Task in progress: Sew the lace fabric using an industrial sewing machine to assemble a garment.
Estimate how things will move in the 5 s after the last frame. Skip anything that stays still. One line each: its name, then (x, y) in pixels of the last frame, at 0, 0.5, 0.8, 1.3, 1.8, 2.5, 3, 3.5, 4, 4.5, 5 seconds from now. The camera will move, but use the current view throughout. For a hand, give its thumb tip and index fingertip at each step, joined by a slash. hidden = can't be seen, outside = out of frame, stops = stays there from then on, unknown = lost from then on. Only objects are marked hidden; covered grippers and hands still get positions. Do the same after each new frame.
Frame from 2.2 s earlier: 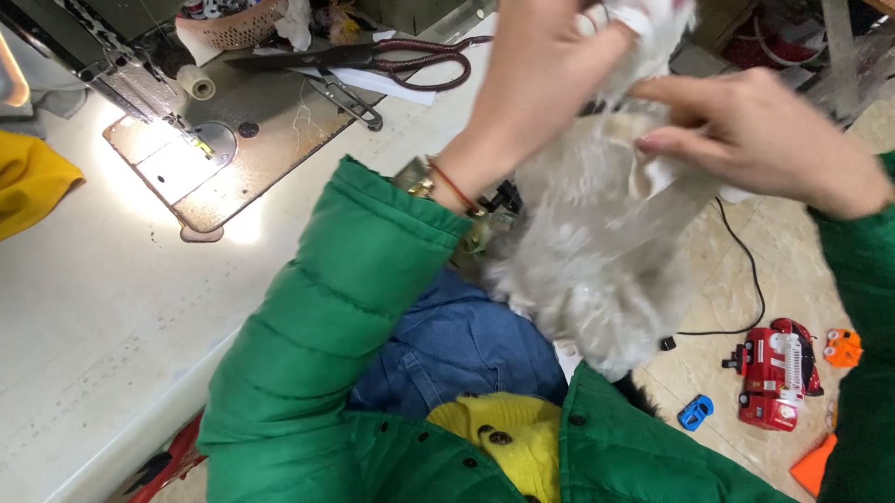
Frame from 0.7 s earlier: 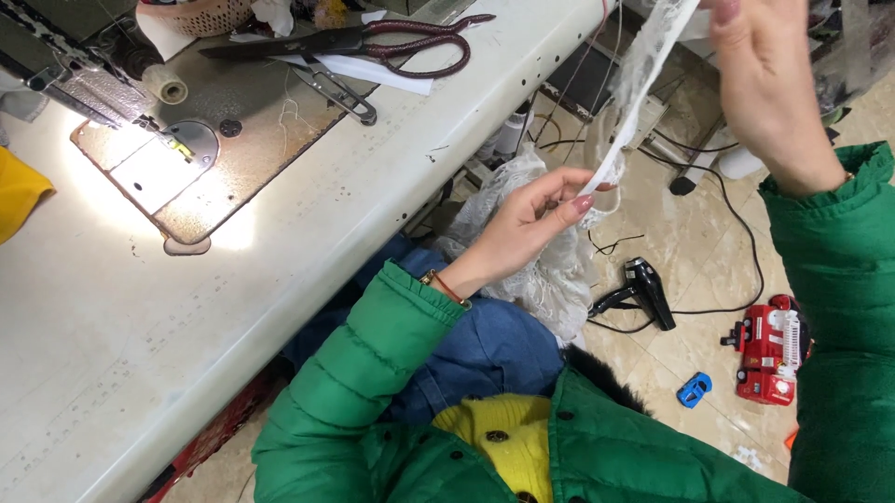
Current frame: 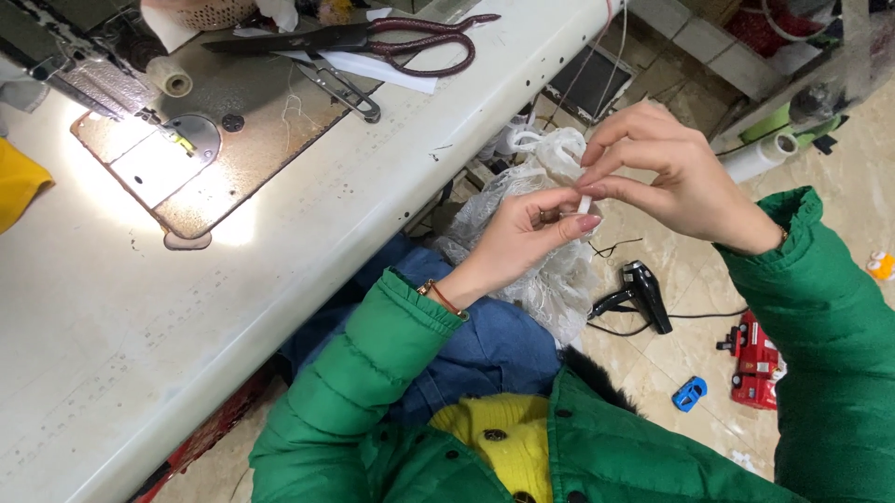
white lace garment: (534, 238) (505, 245) (478, 254) (469, 252) (476, 259) stops
small silver thread snips: (340, 88) (340, 88) (324, 90) (398, 100) (502, 222) (502, 211) (502, 211) (493, 219) (499, 214) (498, 207) (495, 196)
left hand: (591, 221)/(594, 214) (500, 221)/(504, 199) (440, 231)/(428, 195) (439, 238)/(412, 207) (450, 243)/(416, 207) (464, 252)/(436, 210) (465, 254)/(437, 211) stops
right hand: (588, 195)/(577, 185) (485, 129)/(476, 139) (343, 115)/(340, 89) (413, 101)/(402, 98) (530, 214)/(525, 207) (530, 205)/(533, 192) (529, 206)/(533, 188) (518, 212)/(523, 192) (522, 207)/(528, 196) (533, 208)/(542, 187) (524, 190)/(530, 181)

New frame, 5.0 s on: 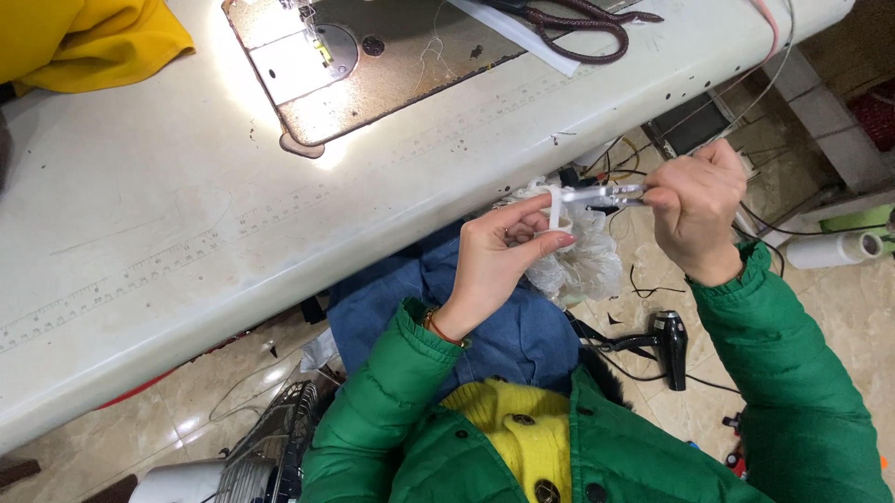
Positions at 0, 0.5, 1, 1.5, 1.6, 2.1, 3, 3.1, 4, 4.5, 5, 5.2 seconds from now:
white lace garment: (573, 257) (550, 261) (378, 402) (388, 345) (378, 337) (346, 270) (361, 215) (363, 217) (362, 215) (364, 214) (362, 204) (367, 210)
small silver thread snips: (610, 196) (563, 61) (540, 70) stops
left hand: (567, 242)/(552, 198) (516, 278)/(479, 181) outside (423, 219)/(429, 192) (409, 216)/(422, 187) (317, 190)/(327, 194) (323, 165)/(317, 122) (328, 163)/(322, 123) (331, 151)/(322, 143) (317, 134)/(313, 141) (310, 128)/(306, 138) (308, 130)/(305, 140)
right hand: (653, 198)/(648, 192) (581, 52)/(601, 58) (473, 406)/(420, 334) (447, 103)/(407, 145) (417, 74)/(358, 128) (476, 38)/(464, 71) (341, 38)/(345, 21) (334, 47)/(354, 31) (341, 73)/(350, 73) (324, 62)/(332, 61) (356, 60)/(360, 33) (379, 38)/outside

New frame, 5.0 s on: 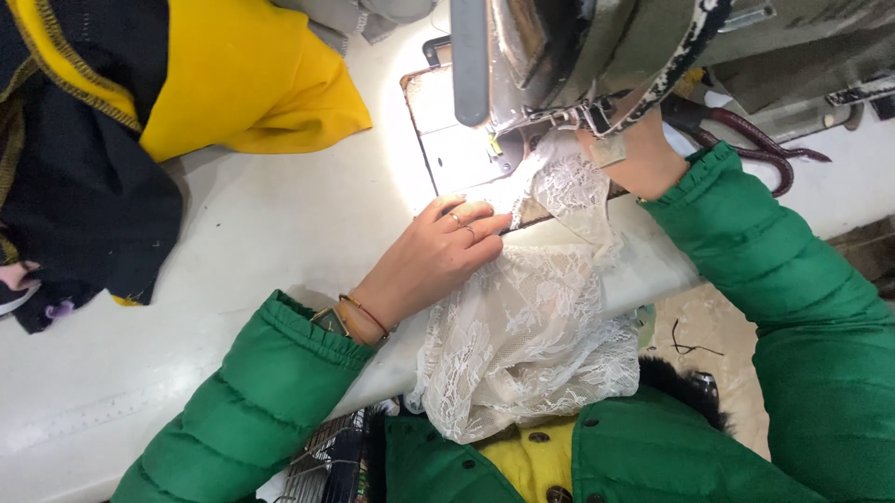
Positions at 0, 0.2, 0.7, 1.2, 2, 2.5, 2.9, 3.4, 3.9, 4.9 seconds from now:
left hand: (500, 244)/(491, 250) (493, 242)/(488, 250) (495, 239)/(489, 244) (495, 238)/(491, 243) (496, 242)/(497, 240) (509, 261)/(505, 237) (515, 217)/(508, 210) (508, 210)/(522, 216) stops
right hand: (534, 159)/(542, 132) (563, 144)/(578, 105) (519, 191)/(521, 173) (552, 204)/(556, 207) (551, 194)/(537, 174) (555, 199)/(558, 197) (551, 201)/(557, 202) (551, 185)/(553, 181) (536, 211)/(536, 207) (530, 213)/(527, 217)

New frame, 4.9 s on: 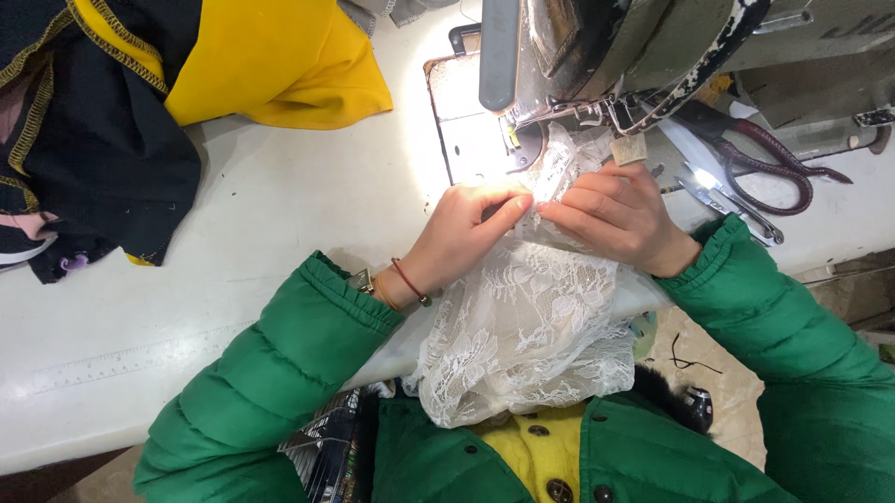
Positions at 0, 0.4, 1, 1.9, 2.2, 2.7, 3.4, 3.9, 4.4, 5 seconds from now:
white lace garment: (524, 319) (530, 329) (553, 339) (527, 334) (517, 329) (498, 337) (501, 361) (525, 347) (531, 324) (529, 321)
left hand: (524, 198)/(539, 206) (552, 230)/(568, 231) (528, 308)/(519, 301) (428, 205)/(412, 227) (381, 207)/(358, 221) (362, 199)/(366, 213) (501, 241)/(519, 274) (470, 250)/(482, 254) (472, 213)/(474, 210) (477, 214)/(483, 214)
right hand: (544, 205)/(540, 209) (612, 218)/(573, 198) (651, 225)/(650, 247) (627, 224)/(591, 256) (593, 219)/(559, 231) (549, 262)/(537, 257) (533, 266)/(509, 275) (574, 243)/(557, 238) (558, 210)/(544, 200) (554, 204)/(543, 194)

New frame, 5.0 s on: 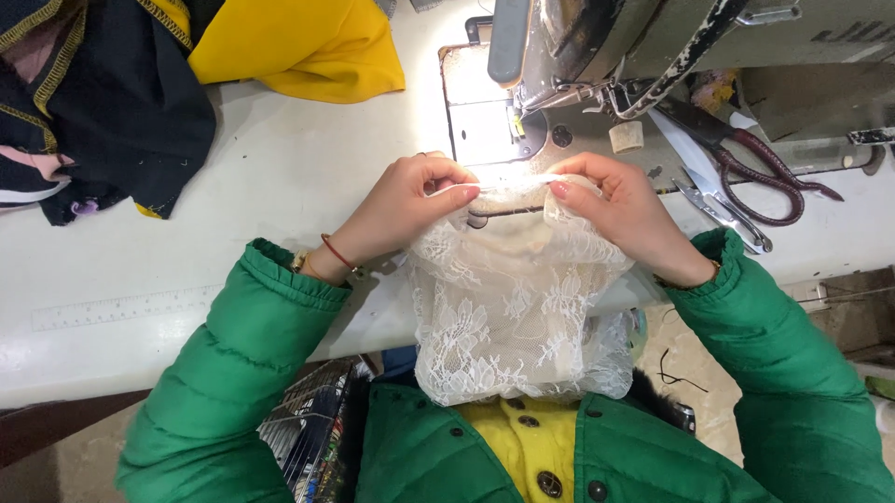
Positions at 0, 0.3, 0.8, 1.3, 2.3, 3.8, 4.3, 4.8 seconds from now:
white lace garment: (517, 296) (517, 293) (515, 291) (519, 290) (518, 288) (587, 273) (576, 272) (577, 271)
left hand: (476, 187)/(482, 190) (477, 198)/(481, 191) (473, 211)/(478, 184) (456, 240)/(473, 201) (502, 155)/(493, 186) (509, 190)/(515, 163) (510, 200)/(531, 180) (509, 220)/(522, 197)
right hand: (551, 186)/(541, 177) (553, 184)/(548, 171) (567, 173)/(566, 164) (568, 190)/(572, 155) (547, 173)/(535, 178) (555, 143)/(558, 112) (539, 140)/(541, 126) (525, 139)/(535, 128)

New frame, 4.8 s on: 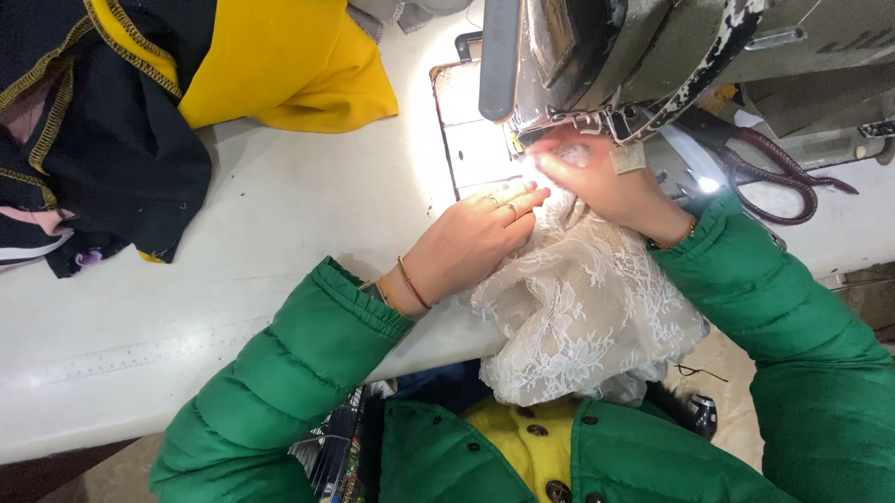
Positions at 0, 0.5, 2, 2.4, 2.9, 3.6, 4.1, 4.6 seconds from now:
white lace garment: (587, 291) (589, 276) (652, 296) (650, 293) (643, 289) stops
left hand: (515, 241)/(527, 217) (521, 221)/(522, 224) (562, 259)/(546, 209) (545, 263)/(518, 203) (537, 266)/(517, 201) (537, 226)/(517, 176) (534, 218)/(518, 170) (532, 211)/(517, 166)
right hand: (526, 159)/(536, 147) (630, 110)/(596, 106) (626, 192)/(615, 154) (542, 210)/(536, 184) (535, 214)/(527, 168) (537, 179)/(517, 150) (537, 178)/(513, 145) (535, 180)/(511, 142)

